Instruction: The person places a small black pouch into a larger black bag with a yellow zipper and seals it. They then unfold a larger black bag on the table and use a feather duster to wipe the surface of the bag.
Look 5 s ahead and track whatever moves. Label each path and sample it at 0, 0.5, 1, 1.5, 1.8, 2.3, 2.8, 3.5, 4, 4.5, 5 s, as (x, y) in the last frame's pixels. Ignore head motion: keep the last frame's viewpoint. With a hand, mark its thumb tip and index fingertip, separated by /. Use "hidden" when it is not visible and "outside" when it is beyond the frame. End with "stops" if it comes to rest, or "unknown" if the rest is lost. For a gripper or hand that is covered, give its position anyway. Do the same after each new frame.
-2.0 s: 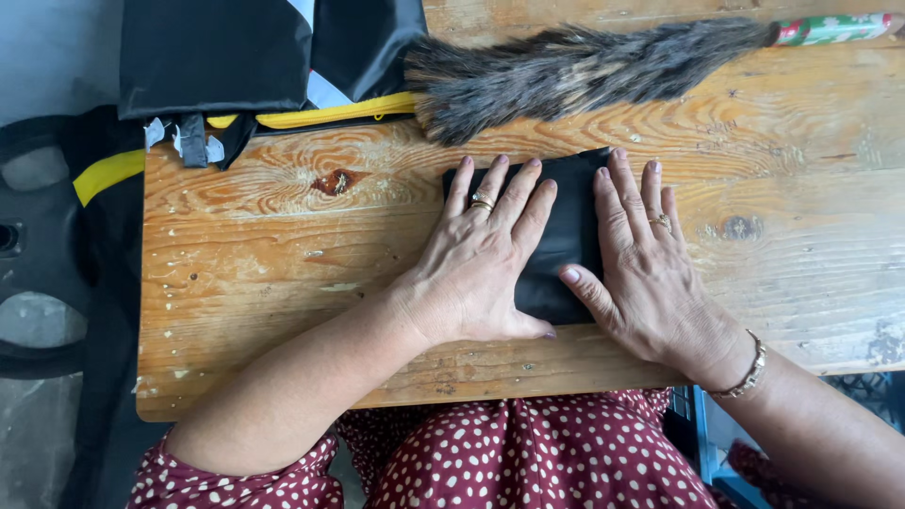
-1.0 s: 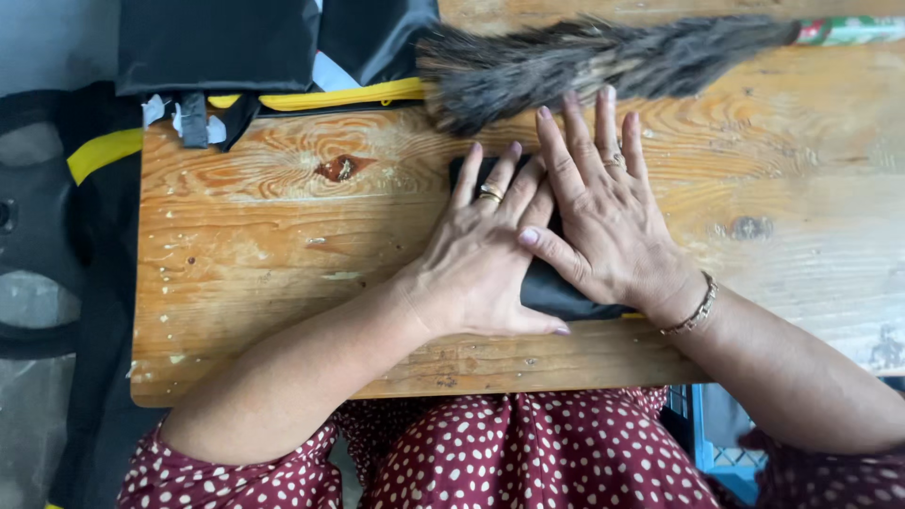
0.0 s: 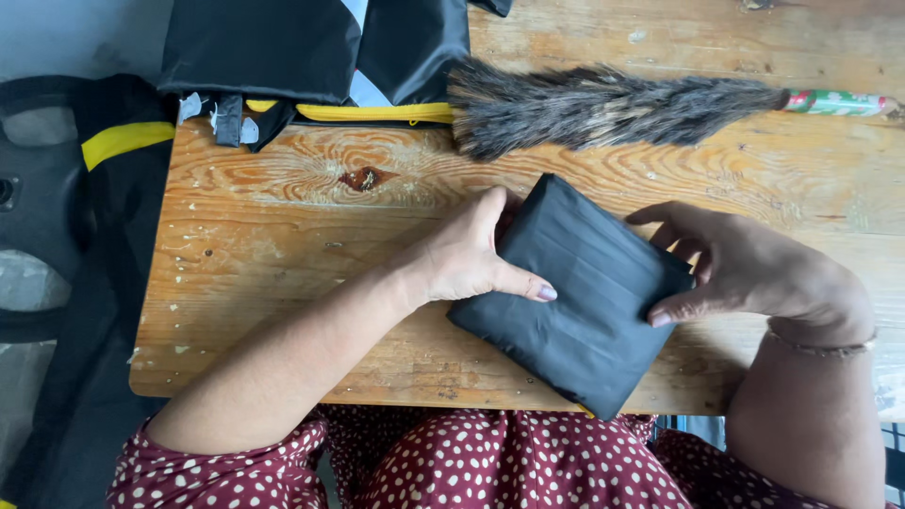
folded black fabric bundle: (571, 294) (628, 220) (635, 204) (636, 226) (640, 222) (568, 268) (568, 264) (603, 298) (594, 297) (594, 298) (631, 301)
black VISION pouch with yellow zipper: (262, 25) (262, 25) (262, 25) (262, 25) (262, 25) (262, 25) (262, 25) (262, 25) (263, 13) (324, 49) (404, 209)
left hand: (551, 299)/(521, 226) (566, 252)/(529, 201) (559, 246)/(550, 170) (564, 264)/(560, 207) (573, 274)/(554, 194) (554, 217)/(538, 225) (546, 192)/(533, 116) (579, 249)/(573, 174) (359, 76)/(309, 24) (374, 63)/(387, 46) (453, 293)/(426, 284)
right hand: (654, 320)/(623, 228) (684, 261)/(710, 176) (694, 237)/(741, 121) (647, 277)/(687, 210) (768, 256)/(796, 175) (645, 197)/(648, 161) (516, 322)/(559, 192) (569, 274)/(594, 227) (575, 278)/(556, 236) (574, 278)/(553, 235) (623, 286)/(696, 171)

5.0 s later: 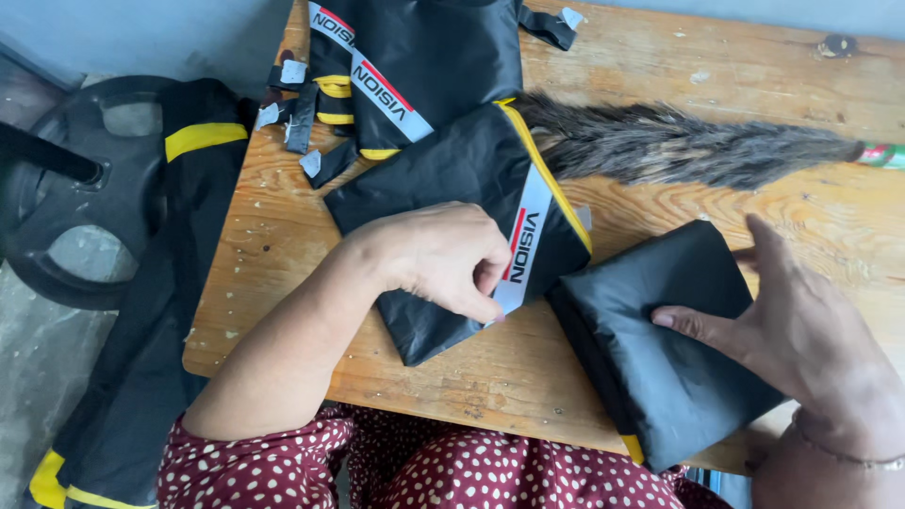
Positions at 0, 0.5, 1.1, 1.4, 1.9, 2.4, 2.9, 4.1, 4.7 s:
folded black fabric bundle: (673, 342) (729, 344) (748, 326) (739, 328) (754, 328) (732, 365) (690, 392) (678, 377) (678, 379)
black VISION pouch with yellow zipper: (455, 226) (460, 236) (465, 259) (461, 255) (492, 276) (517, 264) (481, 255) (532, 311) (515, 305)
left hand: (492, 313)/(467, 300) (530, 287)/(545, 249) (554, 302)/(518, 280) (575, 251)/(514, 245) (571, 313)/(557, 305) (567, 286)/(586, 288) (568, 296)/(560, 292) (545, 425)/(581, 407) (649, 437)/(624, 369)
right hand: (666, 326)/(756, 216) (728, 329)/(776, 211) (740, 314)/(776, 213) (735, 319)/(758, 218) (776, 356)/(808, 217) (775, 405)/(778, 264) (676, 399)/(657, 281) (719, 416)/(731, 282) (729, 425)/(664, 258)

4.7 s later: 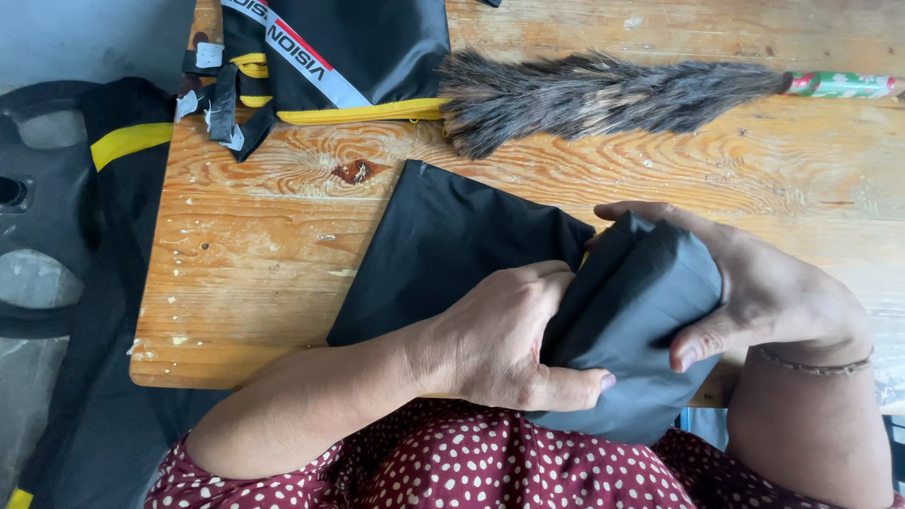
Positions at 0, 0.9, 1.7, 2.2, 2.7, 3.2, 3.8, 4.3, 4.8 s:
folded black fabric bundle: (628, 325) (593, 360) (573, 376) (634, 308) (646, 283) (639, 281) (620, 269) (615, 272) (640, 266)
black VISION pouch with yellow zipper: (452, 269) (403, 247) (410, 254) (511, 196) (522, 174) (516, 171) (508, 168) (512, 165) (514, 172)
left hand: (602, 384)/(578, 322) (526, 242)/(535, 242) (549, 310)/(537, 293) (551, 282)/(544, 291) (506, 287)/(539, 252) (515, 271)/(517, 249) (519, 281)/(502, 282) (515, 282)/(509, 256) (537, 283)/(524, 276)
right hand: (677, 362)/(608, 210) (578, 351)/(574, 292) (548, 352)/(589, 261) (632, 271)/(646, 202) (639, 223)/(643, 180) (639, 208)/(629, 181) (621, 198)/(635, 163) (523, 337)/(595, 202) (575, 307)/(582, 213)

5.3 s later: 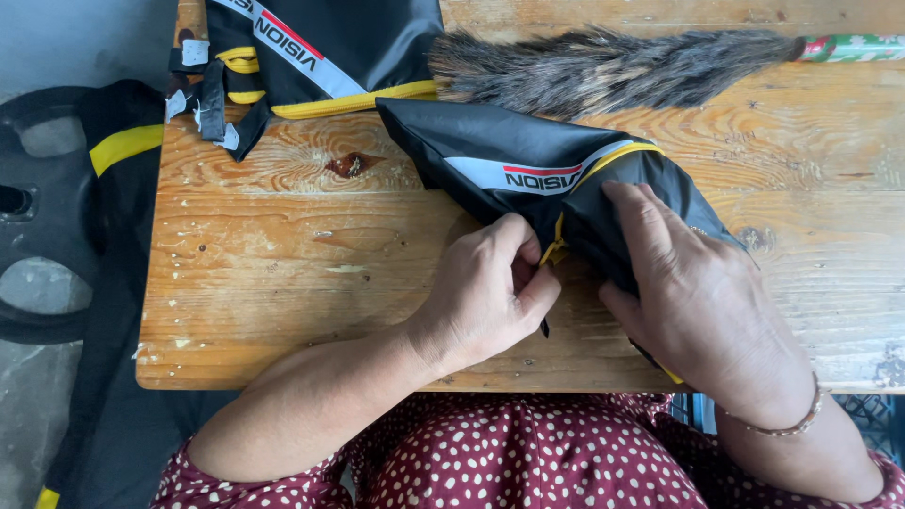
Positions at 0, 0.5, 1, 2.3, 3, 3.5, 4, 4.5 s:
folded black fabric bundle: (648, 247) (643, 242) (645, 244) (634, 212) (573, 248) (569, 266) (555, 269) hidden
black VISION pouch with yellow zipper: (509, 158) (504, 158) (507, 163) (465, 142) (539, 66) (584, 83) (596, 82) (644, 86)
left hand: (545, 270)/(527, 266) (521, 249)/(509, 222) (521, 226)/(523, 227) (571, 258)/(560, 200) (535, 232)/(509, 190) (525, 269)/(508, 203) (521, 246)/(491, 162) (539, 238)/(495, 145)
right hand: (618, 298)/(615, 188) (598, 314)/(583, 209) (593, 298)/(573, 211) (536, 277)/(582, 235) (673, 213)/(871, 89) (621, 262)/(666, 142) (615, 255)/(622, 193) (635, 219)/(650, 133)

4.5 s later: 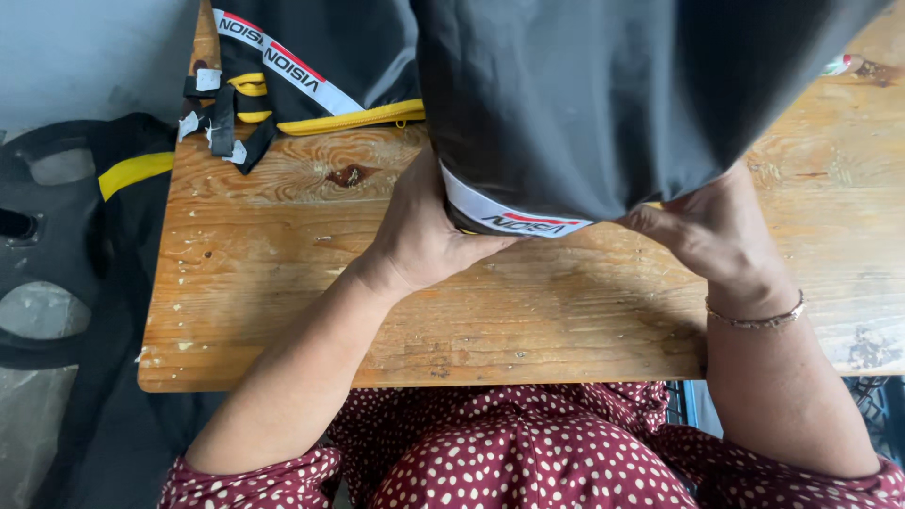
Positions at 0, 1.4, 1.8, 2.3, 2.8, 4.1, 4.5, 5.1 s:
folded black fabric bundle: hidden (548, 218) (551, 218) (560, 241) (536, 255) hidden hidden hidden
black VISION pouch with yellow zipper: (608, 92) (530, 77) (510, 79) (476, 105) (523, 106) (592, 148) (591, 169) (583, 180)
left hand: (524, 230)/(482, 147) (513, 202)/(485, 173) (507, 221)/(510, 158) (493, 261)/(521, 207) (488, 254)/(501, 225) (545, 259)/(507, 120) (550, 272)/(531, 184) (528, 267)/(486, 106)
right hand: (610, 210)/(618, 135) (605, 177)/(595, 137) (574, 209)/(585, 128) (596, 225)/(595, 169) (603, 246)/(605, 134) (636, 252)/(655, 113) (639, 224)/(601, 192) (662, 248)/(635, 149)

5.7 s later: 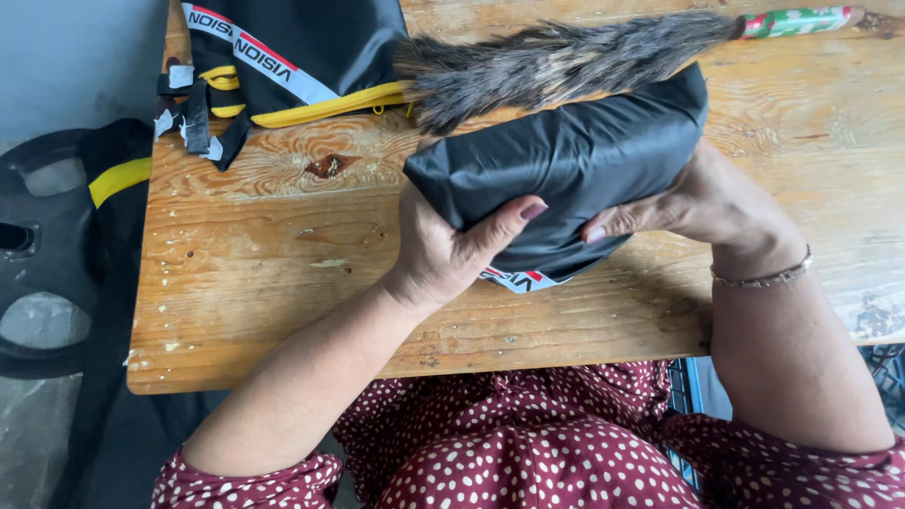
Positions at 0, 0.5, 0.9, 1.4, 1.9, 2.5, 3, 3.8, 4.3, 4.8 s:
folded black fabric bundle: hidden (602, 265) (571, 226) (570, 195) (587, 216) (550, 244) hidden hidden hidden hidden
black VISION pouch with yellow zipper: (559, 173) (553, 161) (572, 123) (547, 118) (546, 139) (553, 152) (551, 164) (527, 182) (523, 185) (495, 192)
left hand: (535, 202)/(496, 151) (541, 242)/(466, 93) (530, 235)/(480, 111) (531, 213)/(475, 125) (536, 256)/(494, 200) (497, 247)/(470, 239) (482, 297)/(451, 293) (528, 284)/(494, 278) (583, 287)/(587, 193) (587, 267)/(597, 181)
right hand: (593, 245)/(562, 149) (550, 155)/(565, 115) (651, 95)/(622, 106) (589, 219)/(586, 109) (627, 222)/(600, 123) (543, 262)/(545, 163) (535, 242)/(535, 168) (579, 251)/(591, 98) (608, 175)/(589, 134) (614, 238)/(568, 154)

